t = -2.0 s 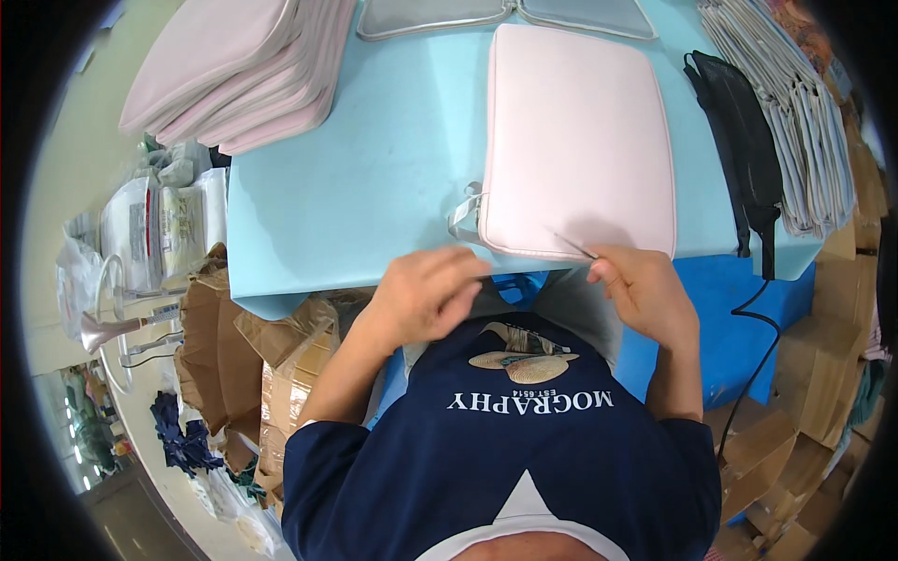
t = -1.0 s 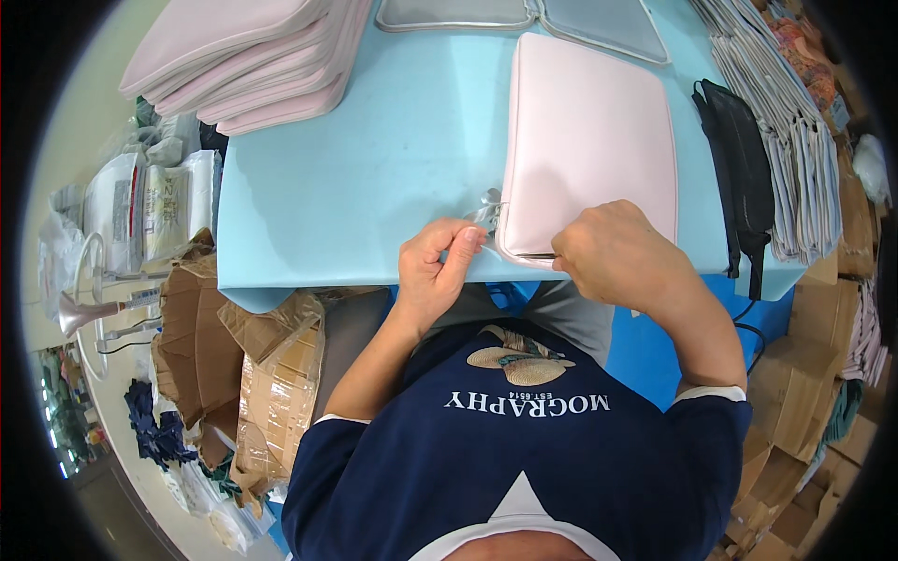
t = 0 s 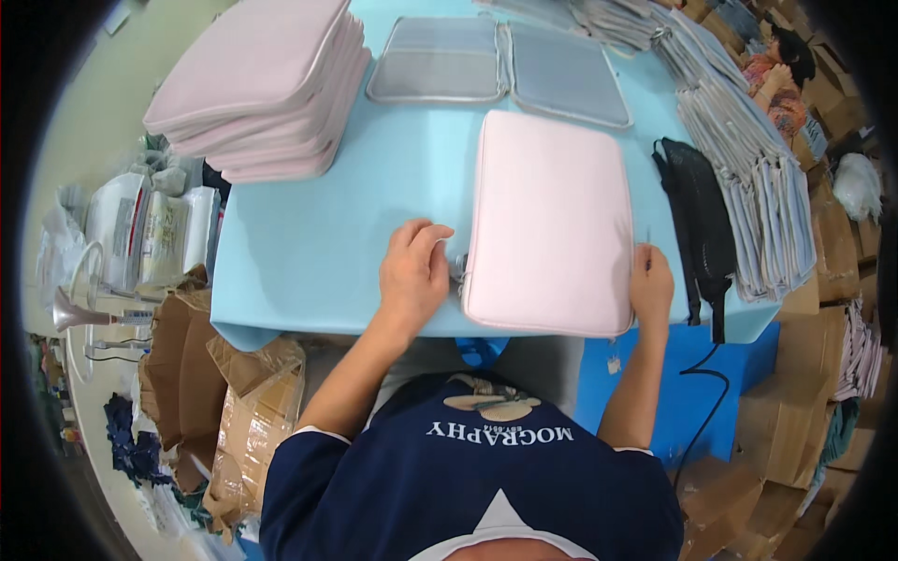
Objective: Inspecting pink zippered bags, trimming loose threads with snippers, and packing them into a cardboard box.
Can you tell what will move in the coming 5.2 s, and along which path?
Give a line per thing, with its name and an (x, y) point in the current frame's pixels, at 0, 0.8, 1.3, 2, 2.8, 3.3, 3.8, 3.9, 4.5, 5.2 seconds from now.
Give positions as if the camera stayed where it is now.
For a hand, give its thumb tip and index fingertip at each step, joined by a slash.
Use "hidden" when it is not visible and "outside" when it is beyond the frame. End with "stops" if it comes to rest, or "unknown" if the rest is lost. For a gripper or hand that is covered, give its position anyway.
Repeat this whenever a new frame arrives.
pink zippered bag: (550, 222) (600, 305) (540, 107) (512, 155) (497, 171) (403, 46) (240, 45) (234, 43) (238, 30) (238, 30)
pink zippered bag: (502, 65) (502, 65) (502, 65) (502, 65) (502, 65) (502, 65) (502, 65) (502, 65) (510, 58) (518, 150)
thread snippers: (648, 248) (639, 257) (634, 248) (628, 236) (595, 263) (609, 266) (606, 271) (606, 267) (608, 270) (609, 285)
left hand: (442, 246)/(445, 231) (505, 255)/(536, 170) (447, 95)/(441, 117) (444, 167)/(454, 197) (419, 239)/(427, 239) (275, 111)/(285, 100) (151, 94)/(158, 119) (142, 100)/(138, 120) (420, 110)/(423, 97) (448, 257)/(457, 247)
right hand: (645, 246)/(647, 248) (631, 263)/(607, 258) (633, 193)/(608, 191) (623, 209)/(608, 213) (586, 250)/(578, 234) (600, 251)/(588, 237) (594, 255)/(584, 241) (595, 254)/(585, 240) (594, 255)/(584, 244) (591, 280)/(577, 274)

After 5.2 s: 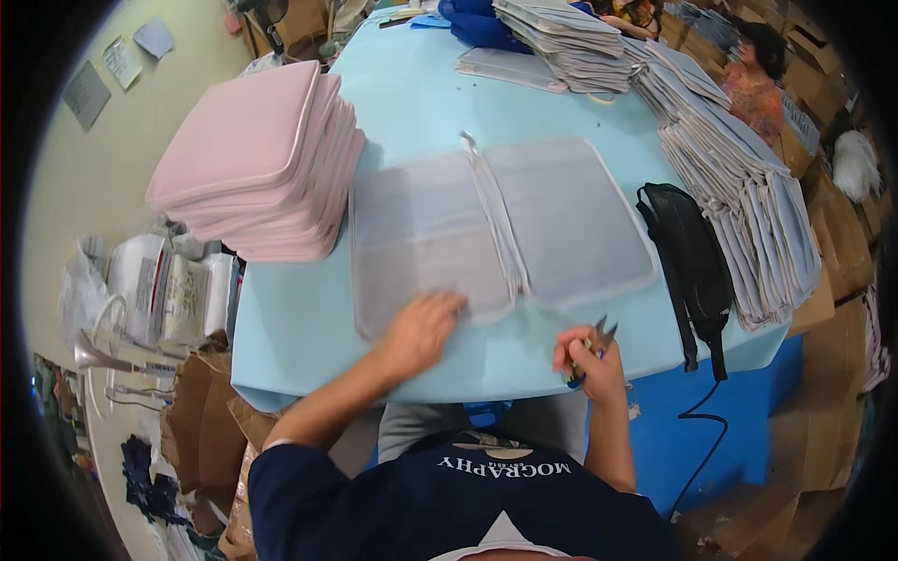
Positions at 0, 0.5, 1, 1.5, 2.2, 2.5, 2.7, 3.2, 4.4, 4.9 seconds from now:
pink zippered bag: (497, 227) (488, 305) (486, 299) (483, 300) (482, 327) (474, 333) (466, 334) (452, 321) (455, 327) (476, 313)
thread snippers: (595, 345) (543, 221) (534, 209) (550, 192) (562, 219) (638, 219) (633, 219) (602, 231) (606, 235) (618, 218)
left hand: (444, 330)/(452, 320) (431, 307)/(432, 299) (491, 211)/(485, 211) (476, 211)/(458, 220) (494, 215)/(499, 223) (506, 238)/(496, 243) (493, 234)/(482, 235) (489, 226)/(478, 224) (498, 232)/(490, 228) (459, 212)/(455, 206)
right hand: (577, 342)/(563, 338) (561, 240)/(555, 235) (549, 224)/(548, 215) (555, 206)/(562, 204) (575, 216)/(585, 221) (633, 227)/(644, 241) (628, 234)/(636, 245) (597, 244)/(610, 240) (612, 245)/(612, 242) (627, 223)/(625, 221)

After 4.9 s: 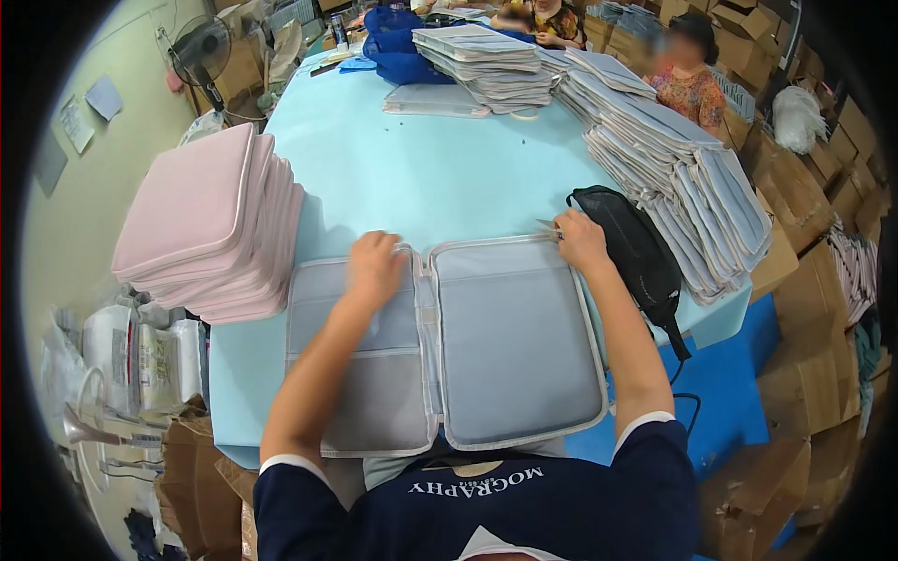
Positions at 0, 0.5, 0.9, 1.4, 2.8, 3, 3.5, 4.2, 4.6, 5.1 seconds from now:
pink zippered bag: (432, 344) (439, 345) (496, 358) (505, 360) (507, 350) (505, 344) (520, 335) (498, 341) (516, 323) (494, 339)
thread snippers: (553, 229) (415, 247) (462, 246) (466, 237) (452, 244) (454, 244) (477, 230) (462, 233) (472, 224) (470, 227)
left hand: (398, 250)/(394, 245) (305, 275)/(302, 271) (322, 293)/(322, 302) (323, 290)/(325, 295) (335, 293)/(328, 288) (339, 290)/(334, 284) (310, 364)/(309, 366) (374, 449)/(374, 451) (327, 469)/(326, 471) (339, 437)/(354, 433)
right hand: (563, 231)/(560, 229) (429, 258)/(429, 253) (457, 256)/(461, 261) (460, 255)/(472, 265) (454, 249)/(458, 242) (460, 249)/(460, 244) (478, 233)/(477, 226) (467, 236)/(468, 230) (473, 224)/(476, 220) (473, 229)/(477, 225)

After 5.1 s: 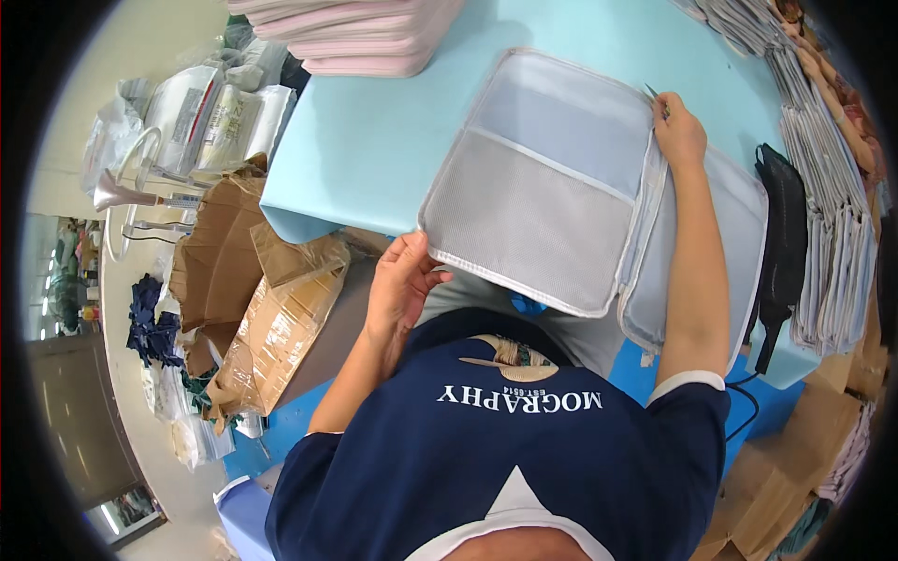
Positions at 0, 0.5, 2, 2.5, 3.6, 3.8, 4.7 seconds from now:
pink zippered bag: (638, 217) (635, 213) (632, 213) (626, 208) (630, 203) (632, 204) (616, 160)
thread snippers: (655, 100) (663, 103) (639, 92) (631, 96) (637, 97) (641, 97) (641, 71)
left hand: (418, 235)/(437, 237) (442, 220)/(430, 223) (585, 305)/(596, 294) (570, 307)/(594, 295) (579, 296)/(578, 290) (584, 299)/(585, 294) (568, 238)/(568, 225)
right hand: (659, 103)/(663, 102) (667, 105)/(669, 101) (650, 111)/(647, 105) (645, 112)/(645, 109) (648, 113)/(648, 110) (649, 112)/(650, 110) (651, 87)/(651, 86)

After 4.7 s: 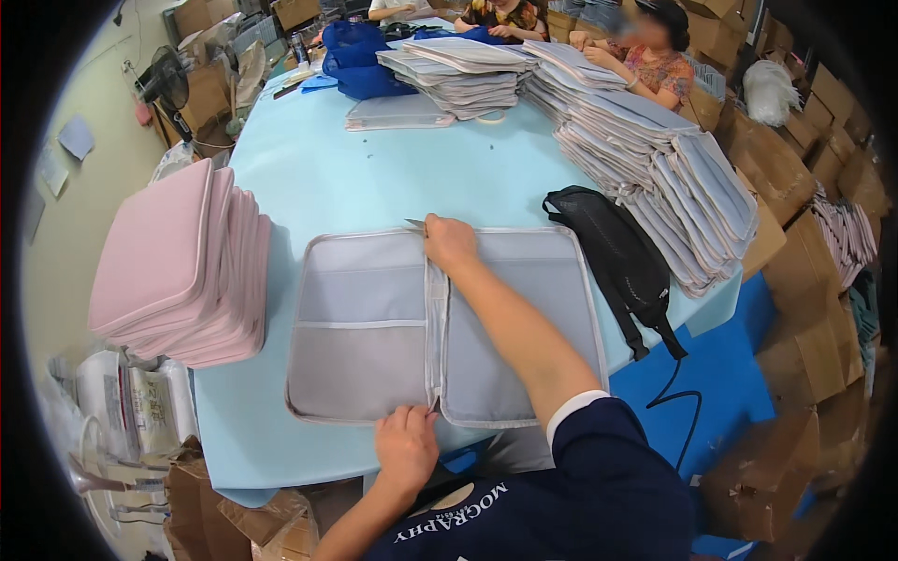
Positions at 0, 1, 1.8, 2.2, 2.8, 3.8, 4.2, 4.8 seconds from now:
pink zippered bag: (436, 325) (436, 320) (438, 258) (424, 261) (409, 292) (395, 338) stops
thread snippers: (420, 226) (448, 285) (590, 384) (618, 314) (612, 338) (587, 414) (585, 409) (578, 418)
left hand: (434, 415)/(427, 408) (455, 404)/(467, 379) (432, 297)/(443, 279) (391, 298)/(397, 277) (391, 366)/(398, 354) (414, 434)/(404, 432) (428, 445)/(419, 437) (420, 436)/(417, 430)
right hand: (435, 233)/(435, 231) (462, 288)/(467, 285) (570, 359)/(595, 357) (615, 281)/(625, 273) (585, 327)/(590, 328) (572, 415)/(577, 413) (574, 415)/(579, 412) (578, 420)/(571, 414)

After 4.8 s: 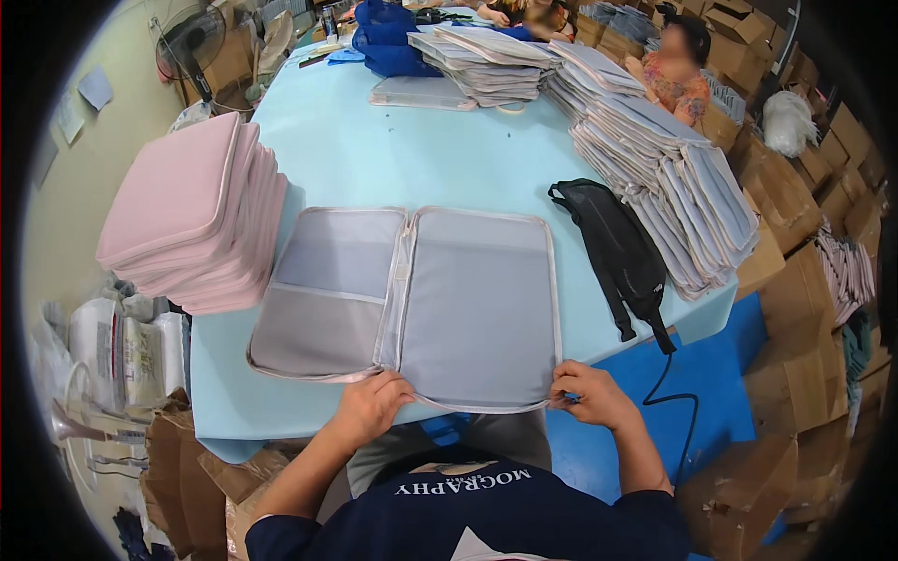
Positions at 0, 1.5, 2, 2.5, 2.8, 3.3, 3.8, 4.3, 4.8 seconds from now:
pink zippered bag: (398, 300) (397, 313) (402, 314) (407, 307) (422, 306) (516, 307) (505, 294) (458, 252) (450, 234)
thread snippers: (567, 398) (543, 230) (571, 245) (582, 346) (602, 349) (620, 352) (617, 340) (607, 289) (517, 317)
left hand: (413, 398)/(411, 391) (403, 216)/(401, 206) (324, 266)/(312, 246) (285, 380)/(254, 369) (290, 366)/(259, 353) (476, 366)/(469, 328) (442, 304)/(439, 291) (434, 264)/(450, 255) (455, 257)/(464, 253)
right hand: (567, 401)/(561, 393) (552, 238)/(553, 240) (572, 255)/(580, 262) (569, 352)/(576, 353) (586, 348)/(588, 347) (620, 340)/(593, 341) (599, 332)/(595, 319) (606, 272)/(587, 266) (493, 301)/(525, 271)

